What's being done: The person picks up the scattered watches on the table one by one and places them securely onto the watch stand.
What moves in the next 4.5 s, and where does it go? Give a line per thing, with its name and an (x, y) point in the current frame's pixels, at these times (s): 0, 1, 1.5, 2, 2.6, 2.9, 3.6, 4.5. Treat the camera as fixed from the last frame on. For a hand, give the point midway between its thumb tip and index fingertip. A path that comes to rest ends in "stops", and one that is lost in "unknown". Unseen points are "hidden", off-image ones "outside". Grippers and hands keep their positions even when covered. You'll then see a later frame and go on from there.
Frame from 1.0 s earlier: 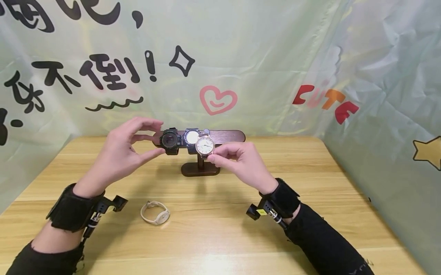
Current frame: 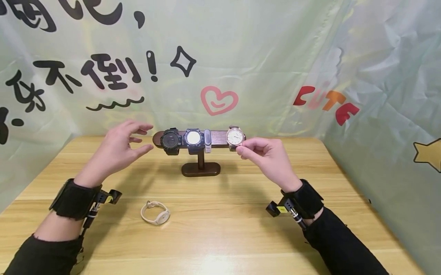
white-faced watch with brown strap: (235, 137) (252, 138) (249, 137) (244, 137) (242, 137) stops
right hand: (242, 152) (259, 152) (255, 149) (251, 148) (248, 148) (248, 146) (246, 137) (244, 137)

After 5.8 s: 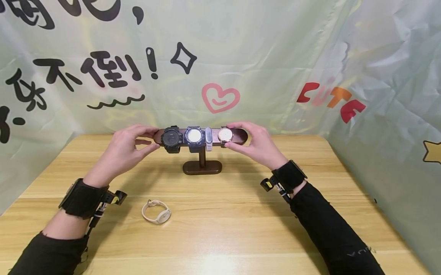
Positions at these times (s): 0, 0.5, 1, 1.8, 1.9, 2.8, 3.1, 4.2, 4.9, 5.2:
left hand: (162, 139) (162, 138) (161, 138) (161, 138) (160, 138) (156, 141) (150, 149) (168, 207) (169, 220) (170, 220)
right hand: (230, 137) (226, 138) (225, 137) (224, 137) (224, 137) (224, 137) (223, 137) (200, 191) (194, 214) (194, 215)

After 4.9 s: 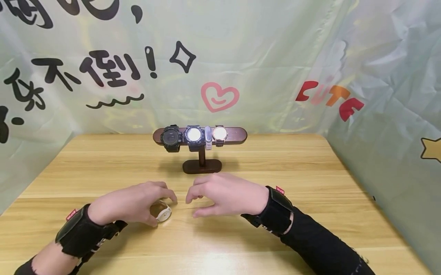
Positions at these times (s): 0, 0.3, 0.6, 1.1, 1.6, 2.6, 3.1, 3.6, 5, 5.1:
cream-colored watch: (162, 212) (163, 212) (164, 210) (164, 212) (166, 210) (164, 205) (168, 191) (173, 183) (183, 187) (183, 188)
left hand: (169, 219) (170, 218) (169, 217) (169, 220) (171, 218) (174, 206) (173, 193) (176, 186) (185, 193) (185, 193)
right hand: (194, 212) (194, 214) (194, 214) (195, 214) (195, 211) (197, 205) (192, 192) (186, 183) (184, 189) (185, 190)

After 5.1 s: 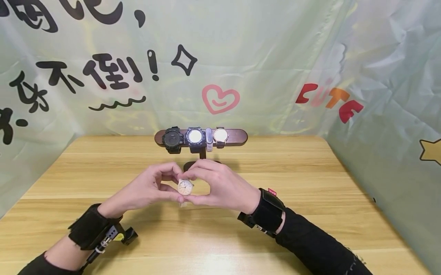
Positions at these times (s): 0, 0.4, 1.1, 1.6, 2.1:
cream-colored watch: (185, 189) (187, 187) (200, 170) (219, 151) (243, 133)
left hand: (186, 194) (186, 189) (176, 170) (159, 149) (156, 137)
right hand: (186, 190) (189, 189) (203, 173) (226, 153) (249, 134)

